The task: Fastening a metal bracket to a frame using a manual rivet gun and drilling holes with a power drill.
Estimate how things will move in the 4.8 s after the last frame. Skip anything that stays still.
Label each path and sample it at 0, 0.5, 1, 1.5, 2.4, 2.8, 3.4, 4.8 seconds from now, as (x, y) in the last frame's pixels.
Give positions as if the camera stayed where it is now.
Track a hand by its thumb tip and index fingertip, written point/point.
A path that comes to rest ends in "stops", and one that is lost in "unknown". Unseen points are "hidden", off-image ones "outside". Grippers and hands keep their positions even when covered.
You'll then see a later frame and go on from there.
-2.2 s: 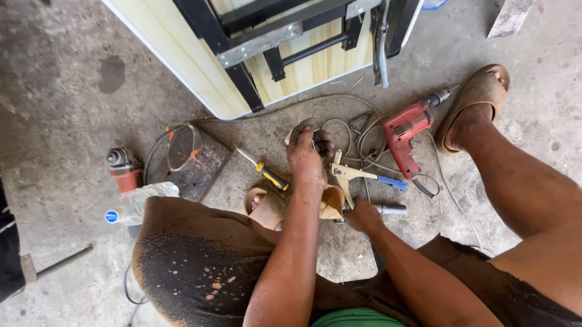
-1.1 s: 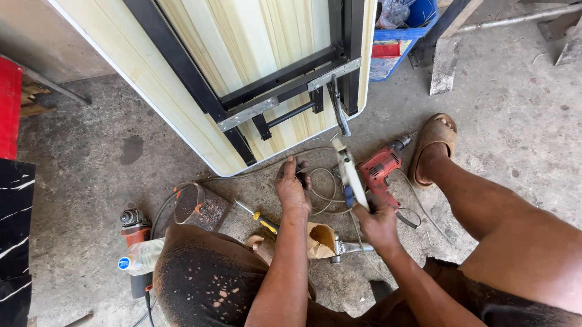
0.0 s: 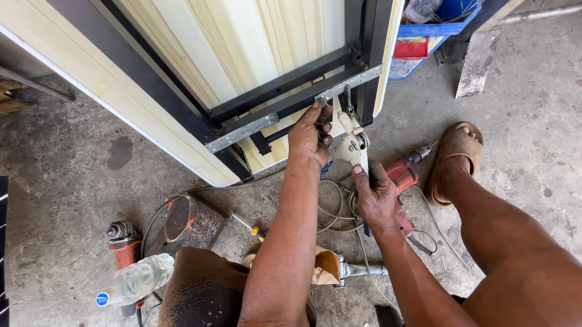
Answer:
cream rivet gun with blue handles: (354, 151) (346, 147) (346, 146) (347, 144) (342, 134) stops
left hand: (319, 103)/(323, 104) (318, 106)/(322, 103) (317, 107)/(322, 103) (318, 107)/(322, 104) (318, 148)/(317, 161) (320, 167)/(321, 178) (313, 156)/(320, 174) (312, 151)/(323, 171)
right hand: (358, 165)/(357, 165) (349, 157)/(348, 158) (349, 156)/(348, 156) (346, 156)/(347, 152) (345, 149)/(342, 159) (343, 146)/(342, 147) (313, 145)/(320, 137) (315, 148)/(320, 136)

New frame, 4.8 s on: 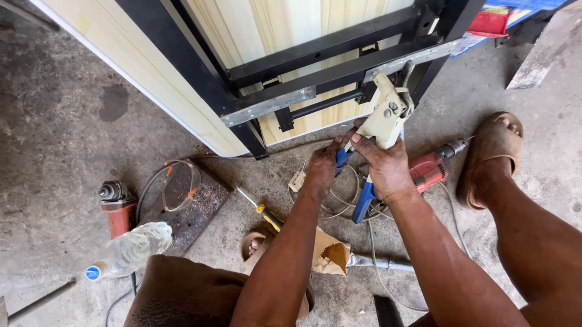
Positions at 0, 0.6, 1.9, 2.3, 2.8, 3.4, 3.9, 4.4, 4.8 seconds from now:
cream rivet gun with blue handles: (382, 124) (379, 122) (381, 126) (382, 125) (407, 197) (411, 208) (412, 220) (426, 232) (435, 240)
silver blind rivet: hidden hidden hidden hidden hidden (358, 215) (330, 213) (336, 211) (342, 209)
left hand: (341, 135)/(349, 158) (340, 138)/(352, 153) (338, 140)/(349, 158) (346, 146)/(354, 166) (355, 194)/(355, 208) (355, 226)/(344, 202) (323, 205)/(318, 193) (343, 212)/(336, 191) (324, 212)/(338, 195)
right hand: (351, 136)/(358, 121) (353, 110)/(360, 117) (347, 130)/(350, 131) (349, 123)/(350, 138) (408, 225)/(413, 238) (409, 228)/(423, 211) (415, 252)/(422, 220) (429, 262)/(436, 230) (435, 278)/(440, 247)

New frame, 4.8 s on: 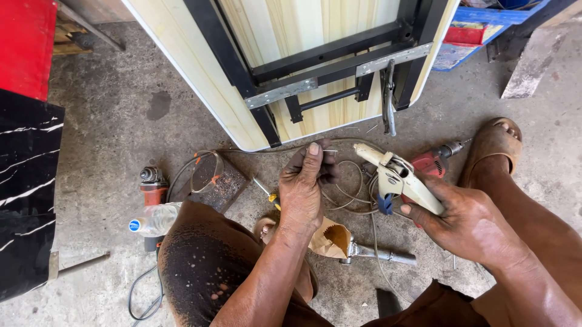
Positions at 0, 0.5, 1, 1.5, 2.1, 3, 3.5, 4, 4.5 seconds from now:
cream rivet gun with blue handles: (407, 184) (400, 202) (407, 202) (413, 205) (409, 203) (401, 205) (392, 184) (426, 117) (430, 96)
silver blind rivet: (330, 151) (333, 164) (338, 167) (351, 180) (350, 181) (343, 180) (388, 113) (415, 72) (419, 54)
left hand: (315, 149)/(328, 143) (315, 154)/(332, 154) (322, 157)/(337, 155) (334, 172)/(349, 172) (337, 176)/(352, 168) (328, 174)/(345, 169) (341, 144)/(355, 141) (428, 92)/(422, 82) (424, 70)/(422, 57)
right hand: (407, 214)/(412, 191) (405, 231)/(405, 190) (407, 228)/(406, 200) (418, 228)/(404, 209) (417, 227)/(410, 168) (404, 229)/(388, 183) (393, 203)/(392, 187) (423, 125)/(418, 137) (424, 104)/(422, 114)

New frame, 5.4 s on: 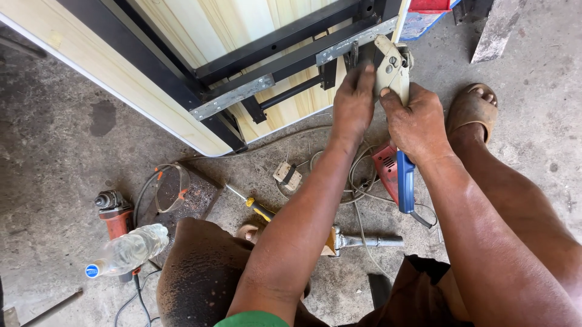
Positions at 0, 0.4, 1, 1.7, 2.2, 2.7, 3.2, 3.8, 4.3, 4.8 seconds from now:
cream rivet gun with blue handles: (393, 78) (387, 71) (386, 72) (386, 71) (385, 72) (389, 71) (384, 74) (379, 77) (388, 74) (389, 75)
left hand: (371, 65)/(367, 63) (350, 118)/(350, 121) (376, 162)/(333, 116) (372, 157)/(339, 120) (359, 138)/(345, 129) (341, 123)/(342, 129) (364, 134)/(346, 128) (352, 145)/(334, 128) (358, 148)/(353, 128) (343, 126)/(342, 131)
right hand: (387, 91)/(393, 109) (382, 85)/(381, 94) (367, 73)/(365, 80) (361, 70)/(362, 74) (357, 64)/(358, 73) (387, 82)/(383, 89) (345, 100)/(353, 101) (345, 77)/(346, 100) (361, 81)/(353, 99) (378, 97)/(378, 96)

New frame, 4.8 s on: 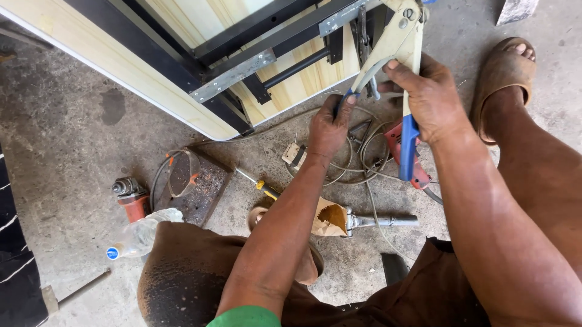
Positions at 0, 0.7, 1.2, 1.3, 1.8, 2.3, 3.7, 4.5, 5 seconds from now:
cream rivet gun with blue handles: (402, 41) (394, 45) (394, 44) (396, 43) (404, 41) (395, 43) (428, 147) (428, 147) (464, 141)
small brown paper bag: (329, 218) (329, 218) (329, 218) (329, 218) (329, 218) (329, 218) (329, 218) (312, 214) (315, 212)
left hand: (352, 101)/(351, 107) (386, 142)/(334, 94) (360, 115)/(348, 108) (366, 119)/(350, 108) (352, 102)/(349, 107) (382, 127)/(336, 93) (305, 165)/(303, 164) (314, 237)/(312, 234) (309, 224)/(307, 226)
right hand: (389, 66)/(390, 65) (359, 59)/(361, 59) (356, 41)/(361, 58) (358, 42)/(364, 55) (410, 54)/(403, 55) (360, 64)/(363, 57) (437, 171)/(441, 134) (448, 177)/(446, 150) (480, 176)/(467, 121)

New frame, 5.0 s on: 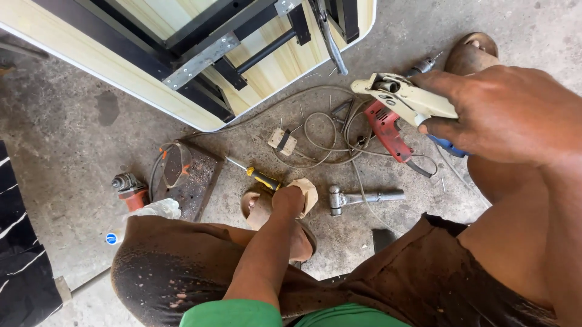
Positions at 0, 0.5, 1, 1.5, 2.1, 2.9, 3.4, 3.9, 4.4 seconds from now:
cream rivet gun with blue handles: (414, 101) (434, 94) (421, 98) (421, 98) (403, 105) (392, 112) (402, 103) (411, 111) (370, 146)
small brown paper bag: (305, 194) (306, 195) (309, 190) (309, 178) (312, 180) (312, 182) (316, 182) (307, 193) (307, 193)
silver blind rivet: hidden hidden hidden hidden hidden hidden hidden (318, 170) (261, 137)
left hand: (299, 206)/(298, 208) (303, 195)/(300, 202) (302, 195)/(300, 202) (297, 193)/(297, 190) (304, 188)/(302, 192) (315, 180)/(306, 187) (305, 189)/(303, 184) (316, 164)/(311, 169) (243, 133)/(241, 135)
right hand: (429, 132)/(416, 82) (446, 124)/(440, 72) (435, 131)/(421, 73) (438, 127)/(430, 94) (428, 130)/(405, 93) (414, 139)/(394, 94) (425, 133)/(406, 94) (430, 137)/(413, 108) (393, 167)/(368, 127)

